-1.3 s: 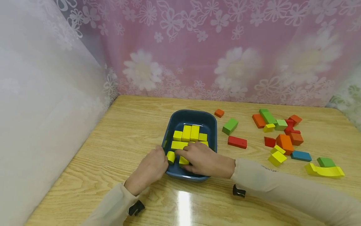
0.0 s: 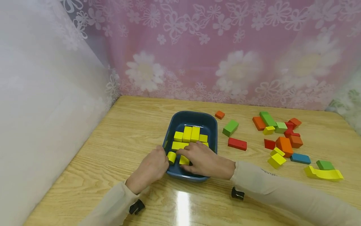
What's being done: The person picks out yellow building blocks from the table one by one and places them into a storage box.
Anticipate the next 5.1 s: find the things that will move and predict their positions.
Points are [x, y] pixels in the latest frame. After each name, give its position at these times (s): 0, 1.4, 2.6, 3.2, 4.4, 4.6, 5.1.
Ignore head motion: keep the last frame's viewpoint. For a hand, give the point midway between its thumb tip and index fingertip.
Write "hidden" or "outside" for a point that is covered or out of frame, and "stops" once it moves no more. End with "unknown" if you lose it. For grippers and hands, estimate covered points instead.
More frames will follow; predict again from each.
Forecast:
yellow arch block: [324, 173] [324, 173] [322, 177] [260, 134] hidden hidden [189, 126]
right hand: [183, 160] [276, 150] [314, 178] [254, 143] [185, 125] [185, 126] [190, 123]

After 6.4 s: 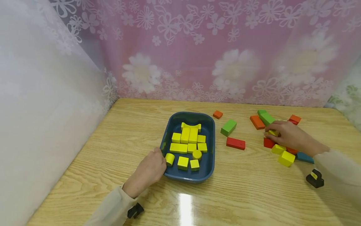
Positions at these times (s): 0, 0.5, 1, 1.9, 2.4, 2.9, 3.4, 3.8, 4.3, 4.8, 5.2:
small yellow block: [273, 132] [267, 131] [221, 127] [175, 160] stops
small yellow block: [278, 149] [278, 149] [278, 149] [278, 149] [278, 149] [278, 149] [278, 149] [282, 156] [278, 155] [241, 139] [200, 138]
right hand: [268, 135] [263, 133] [219, 130] [174, 161] [184, 160] [221, 137] [269, 147] [276, 160] [275, 157] [246, 142] [203, 141]

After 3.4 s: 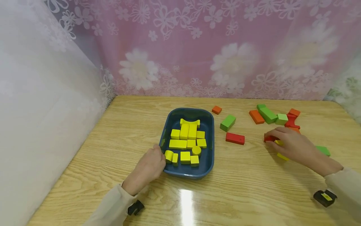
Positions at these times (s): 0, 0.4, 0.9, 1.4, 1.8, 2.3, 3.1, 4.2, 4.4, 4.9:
small yellow block: [279, 143] [282, 151] [278, 150] [241, 135] [199, 134] [185, 149] stops
yellow wedge block: [283, 156] [283, 156] [283, 156] [283, 156] [283, 156] [283, 156] [283, 156] [299, 162] [299, 163] [277, 153]
right hand: [269, 142] [276, 155] [275, 152] [245, 137] [202, 138] [185, 150] [256, 138] [292, 161] [292, 161] [274, 151]

